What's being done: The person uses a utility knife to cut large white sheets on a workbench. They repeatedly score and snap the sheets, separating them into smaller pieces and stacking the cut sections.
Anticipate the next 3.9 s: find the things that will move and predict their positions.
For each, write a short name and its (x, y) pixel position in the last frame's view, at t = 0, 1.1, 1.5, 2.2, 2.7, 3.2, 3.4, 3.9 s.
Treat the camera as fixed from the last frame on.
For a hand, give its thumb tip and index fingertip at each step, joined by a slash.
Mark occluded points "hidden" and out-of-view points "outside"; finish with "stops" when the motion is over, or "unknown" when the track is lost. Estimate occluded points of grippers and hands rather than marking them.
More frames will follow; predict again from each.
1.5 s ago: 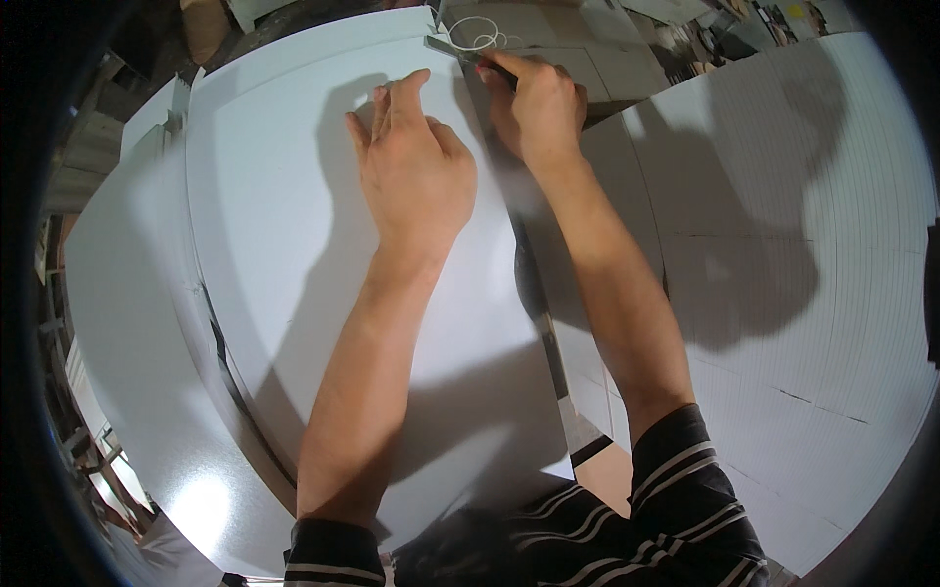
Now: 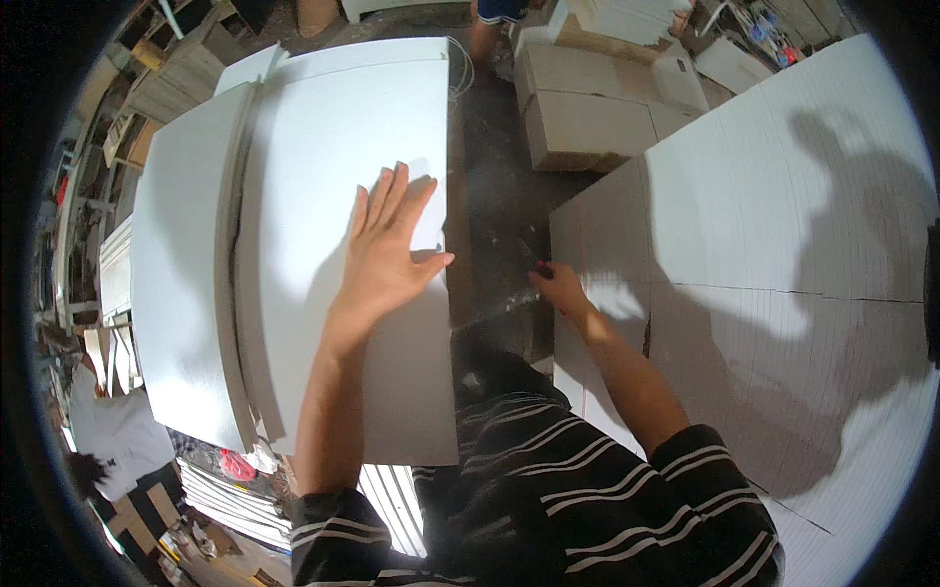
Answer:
red and black utility knife: (542, 270) (478, 129) (507, 132) (533, 73) (542, 70) (556, 139) (510, 162) (515, 116)
white panel with curved notch: (352, 249) (346, 237) (366, 227) (369, 213) (368, 212) (367, 214) (363, 226) (361, 214)
left hand: (437, 258)/(426, 184) (434, 319)/(421, 275) (415, 107)/(406, 83) (414, 94)/(414, 83) (412, 91)/(413, 83) (399, 96)/(403, 87) (388, 100)/(393, 92) (382, 82)/(383, 77)
right hand: (529, 279)/(536, 276) (446, 130)/(459, 139) (485, 91)/(483, 109) (535, 82)/(533, 82) (551, 80)/(552, 83) (531, 115)/(528, 121) (509, 126)/(505, 129) (493, 101)/(494, 74)

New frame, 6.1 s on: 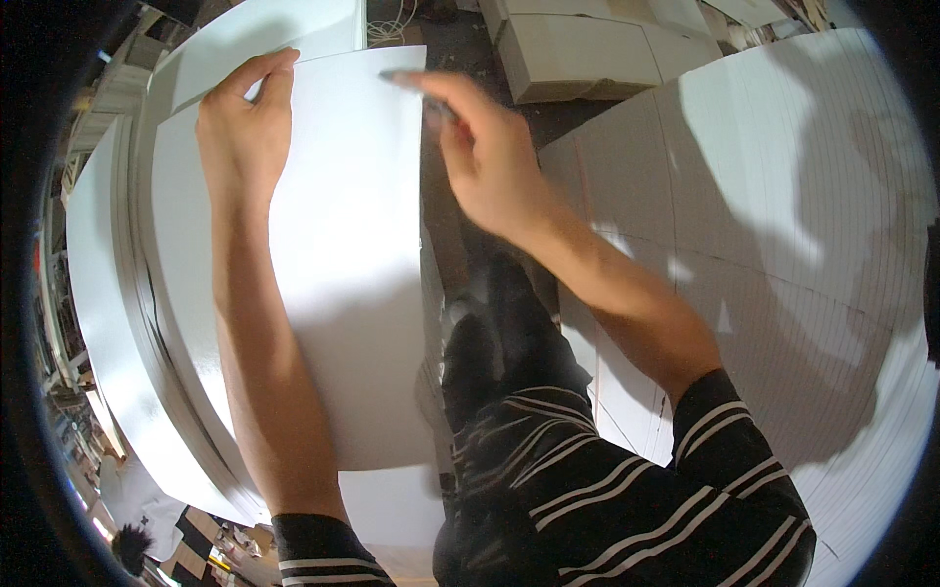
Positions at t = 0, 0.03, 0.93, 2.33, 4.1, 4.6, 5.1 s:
red and black utility knife: (438, 107) (436, 125) (461, 337) (512, 425) (503, 523) (523, 402) (489, 512)
white panel with curved notch: (298, 249) (300, 249) (305, 270) (345, 294) hidden (358, 311) (350, 301)
left hand: (281, 66)/(285, 55) (282, 65)/(285, 53) (228, 224)/(181, 196) (205, 221)/(146, 215) unknown
right hand: (432, 124)/(406, 80) (433, 148)/(402, 104) (452, 340)/(428, 305) (508, 420)/(467, 422) (479, 534)/(443, 541) (500, 408)/(475, 391) (480, 516)/(461, 519)

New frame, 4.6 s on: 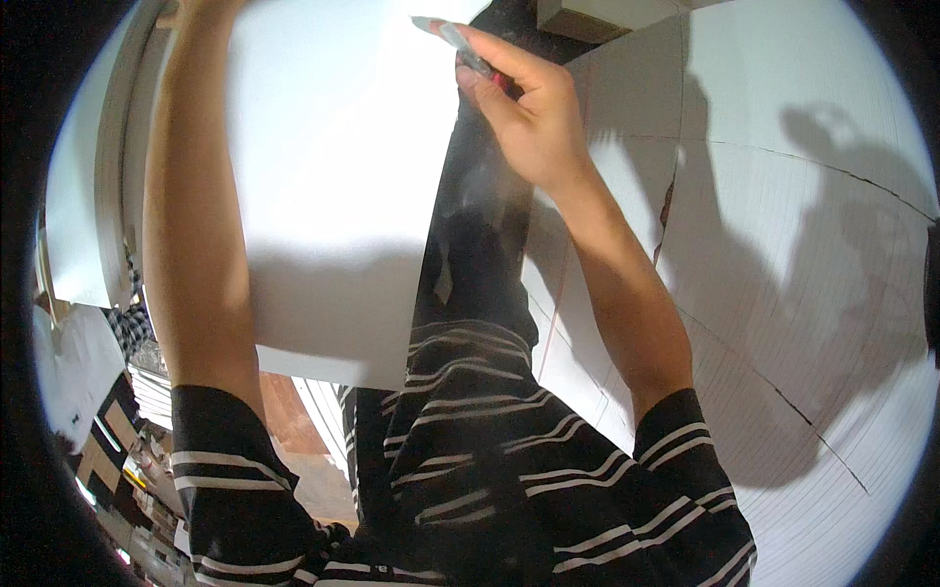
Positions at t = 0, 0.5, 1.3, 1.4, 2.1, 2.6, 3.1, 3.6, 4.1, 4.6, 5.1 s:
red and black utility knife: (492, 73) (402, 327) (420, 252) (419, 243) (483, 230) (504, 227) (475, 301) hidden hidden hidden hidden
white panel with curved notch: (323, 117) (321, 98) (319, 67) (317, 70) (111, 209) hidden outside outside stops
right hand: (462, 81)/(444, 32) (388, 339)/(360, 325) (386, 239)/(382, 245) (392, 238)/(389, 247) (460, 209)/(448, 190) (483, 206)/(476, 186) (486, 277)/(493, 264) (506, 235)/(506, 214) (500, 252)/(485, 240) (498, 281)/(483, 278) (465, 302)/(457, 288)

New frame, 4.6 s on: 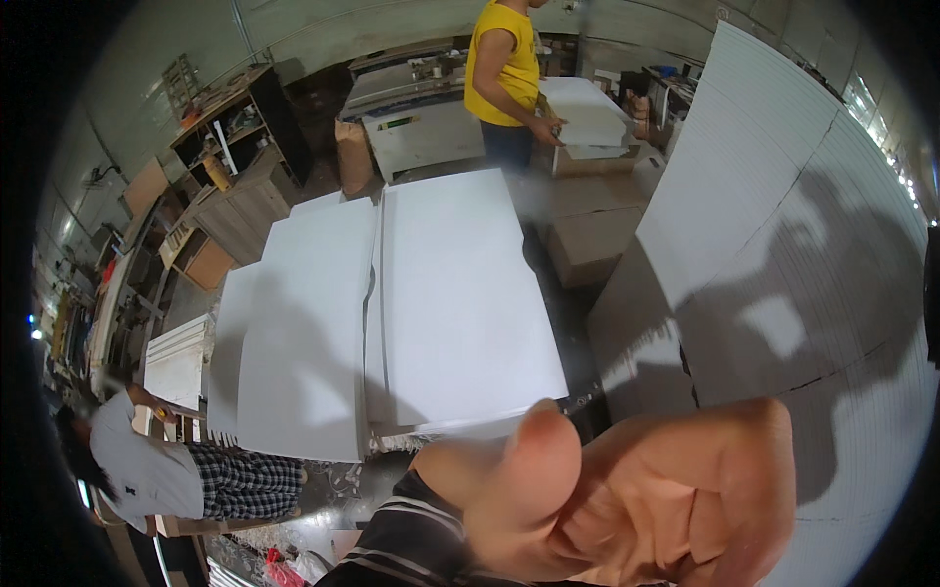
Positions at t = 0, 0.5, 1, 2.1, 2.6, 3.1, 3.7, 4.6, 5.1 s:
red and black utility knife: hidden hidden (591, 456) (582, 429) (585, 414) (584, 390) (576, 354) (572, 304) (572, 287)
white panel with curved notch: (463, 293) (463, 293) (457, 310) (452, 336) (459, 338) (467, 341) (467, 312) stops
left hand: (662, 477)/(714, 556) (518, 399)/(614, 527) (489, 214)/(471, 195) (475, 212)/(463, 185) unknown
right hand: (612, 462)/(601, 465) (593, 488)/(585, 482) (584, 464)/(595, 441) (583, 444)/(589, 419) (590, 429)/(590, 406) (592, 404)/(587, 382) (586, 367)/(581, 348) (577, 311)/(574, 297) (575, 295)/(572, 280)

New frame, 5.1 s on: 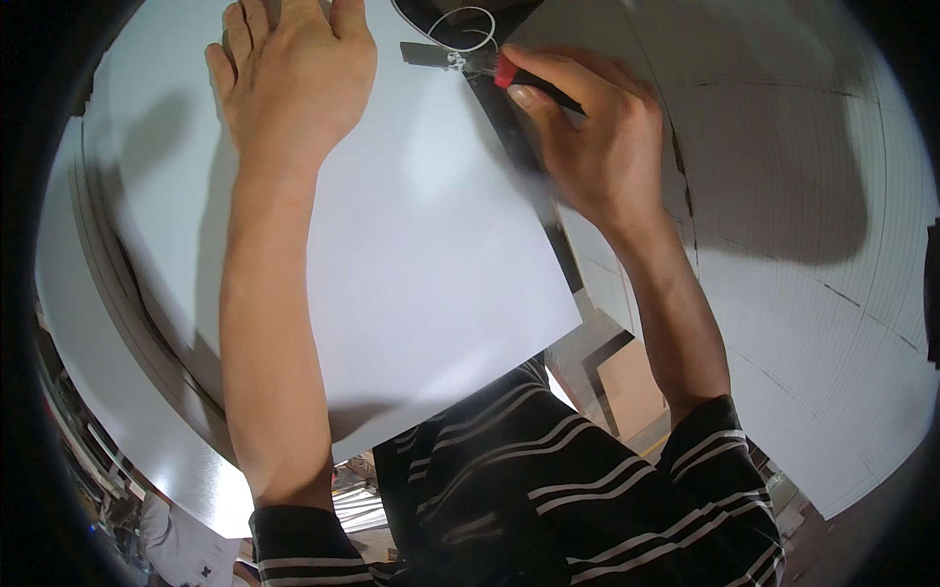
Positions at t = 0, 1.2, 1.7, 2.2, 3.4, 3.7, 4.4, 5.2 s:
red and black utility knife: (514, 73) (478, 32) (444, 14) (444, 7) outside outside outside outside
left hand: outside outside (305, 15)/outside (349, 14)/outside (361, 41)/outside (370, 51)/outside (376, 69)/outside (391, 67)/(390, 1)
right hand: (523, 91)/(513, 59) (500, 42)/(477, 12) (452, 32)/(442, 6) (457, 27)/outside outside outside outside outside

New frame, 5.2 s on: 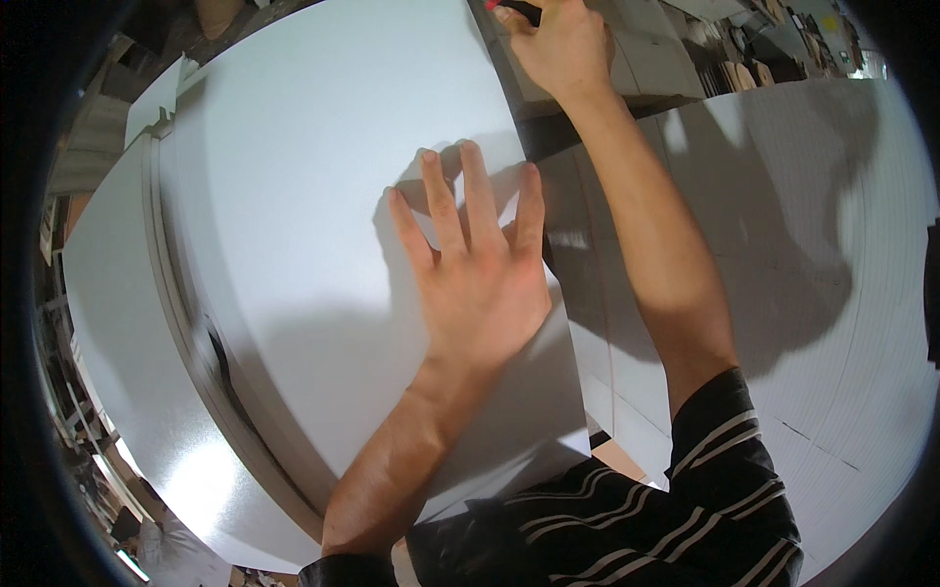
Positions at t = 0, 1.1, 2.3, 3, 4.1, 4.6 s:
red and black utility knife: (507, 6) (548, 146) (541, 114) (535, 110) (550, 42) (536, 94)
left hand: (509, 238)/(524, 176) (488, 217)/(494, 167) unknown
right hand: (500, 7)/outside (555, 160)/(542, 113) (557, 129)/(533, 84) (554, 127)/(529, 82) (545, 51)/(544, 23) (483, 66)/(491, 70)

